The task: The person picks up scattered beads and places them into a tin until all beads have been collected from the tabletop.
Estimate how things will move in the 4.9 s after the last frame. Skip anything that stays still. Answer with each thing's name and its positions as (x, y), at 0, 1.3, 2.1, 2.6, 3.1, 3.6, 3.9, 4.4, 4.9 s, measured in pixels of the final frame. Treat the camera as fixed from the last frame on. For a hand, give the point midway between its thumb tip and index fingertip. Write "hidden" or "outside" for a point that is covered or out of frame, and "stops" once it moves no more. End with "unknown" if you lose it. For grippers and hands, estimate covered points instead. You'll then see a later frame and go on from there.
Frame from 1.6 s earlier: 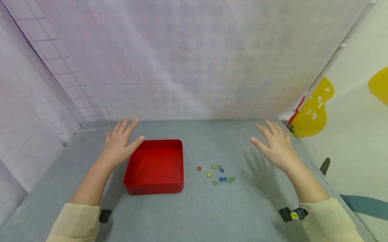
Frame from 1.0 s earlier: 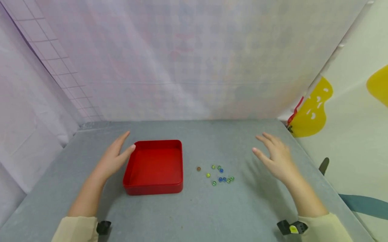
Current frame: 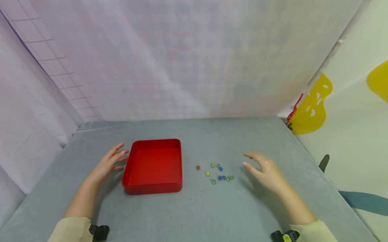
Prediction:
green glass bead: (232, 177) (232, 177) (231, 177) (232, 177) (231, 173) (228, 168) (225, 165) (217, 163) (209, 163)
left hand: (132, 146) (137, 160) (137, 161) unknown
right hand: (248, 158) (236, 174) (236, 175) (236, 176) (235, 172) (233, 168) (230, 165) (222, 163) (214, 163)

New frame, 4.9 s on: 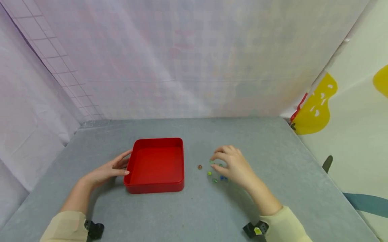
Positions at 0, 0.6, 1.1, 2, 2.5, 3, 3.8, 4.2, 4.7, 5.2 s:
green glass bead: (212, 163) (199, 162) (189, 162) (178, 162) (178, 163) (174, 164) (170, 175) stops
right hand: (216, 163) (204, 163) (194, 163) (184, 163) (184, 164) (180, 165) (181, 165) (185, 163) (190, 161) (193, 161)

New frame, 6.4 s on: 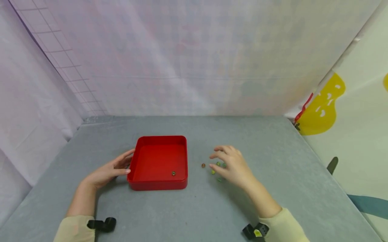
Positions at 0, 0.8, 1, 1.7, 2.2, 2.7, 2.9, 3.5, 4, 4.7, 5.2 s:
green glass bead: (234, 178) (234, 178) (234, 178) (234, 178) (234, 178) (234, 177) (234, 177) (234, 175) (232, 174) (229, 170) (223, 166)
right hand: (215, 162) (226, 166) (229, 167) (236, 168) (237, 174) (236, 176) (237, 177) (237, 176) (237, 174) (233, 171) (228, 167)

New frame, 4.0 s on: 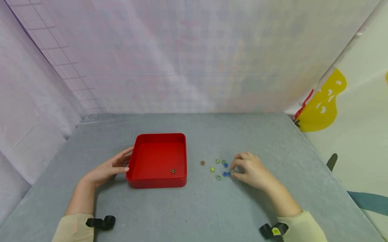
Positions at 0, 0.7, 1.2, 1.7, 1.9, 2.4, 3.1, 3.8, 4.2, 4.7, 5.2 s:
green glass bead: (232, 171) (229, 168) (223, 164) (217, 162) (215, 162) (206, 161) (192, 160) (184, 163) (183, 165) (175, 169) (175, 169)
right hand: (236, 172) (233, 168) (227, 165) (221, 163) (219, 163) (211, 161) (197, 161) (190, 164) stops

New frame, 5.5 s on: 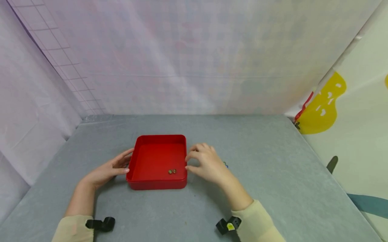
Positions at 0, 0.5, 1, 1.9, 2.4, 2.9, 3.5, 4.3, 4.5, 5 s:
yellow glass bead: (212, 171) (212, 171) (212, 171) (212, 171) (212, 171) (212, 171) (212, 171) (211, 169) (210, 168) (204, 165)
right hand: (192, 164) (199, 163) (207, 163) (216, 166) (216, 168) (216, 169) (216, 171) (215, 169) (214, 168) (210, 165)

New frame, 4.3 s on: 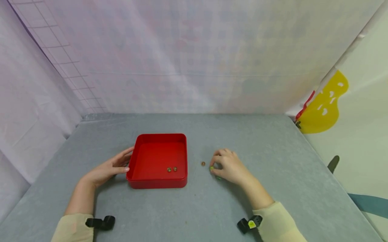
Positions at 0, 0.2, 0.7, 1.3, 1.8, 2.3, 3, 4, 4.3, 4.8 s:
yellow glass bead: (212, 169) (210, 167) (205, 164) (200, 161) (191, 159) (185, 158) (177, 157) (172, 157) (175, 161) (175, 161)
right hand: (216, 168) (215, 167) (210, 165) (205, 161) (196, 158) (191, 158) (183, 156) (178, 157) stops

